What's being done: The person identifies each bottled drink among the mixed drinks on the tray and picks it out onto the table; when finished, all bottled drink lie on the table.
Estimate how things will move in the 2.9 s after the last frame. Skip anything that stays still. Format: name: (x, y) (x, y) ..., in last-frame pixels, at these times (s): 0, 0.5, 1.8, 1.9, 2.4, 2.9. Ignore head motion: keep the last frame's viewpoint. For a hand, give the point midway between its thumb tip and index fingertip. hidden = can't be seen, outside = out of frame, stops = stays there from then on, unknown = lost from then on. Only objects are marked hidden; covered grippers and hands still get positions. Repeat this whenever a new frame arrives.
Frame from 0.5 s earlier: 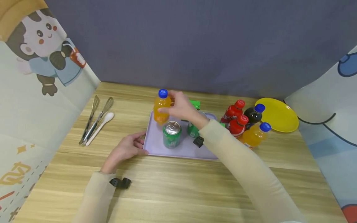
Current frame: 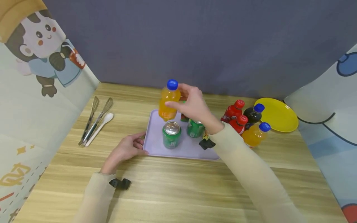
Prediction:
orange soda bottle with blue cap: (170, 102) (183, 102) (231, 139) (233, 141) (238, 147) (237, 147)
right hand: (169, 96) (184, 96) (237, 137) (240, 139) (244, 144) (243, 144)

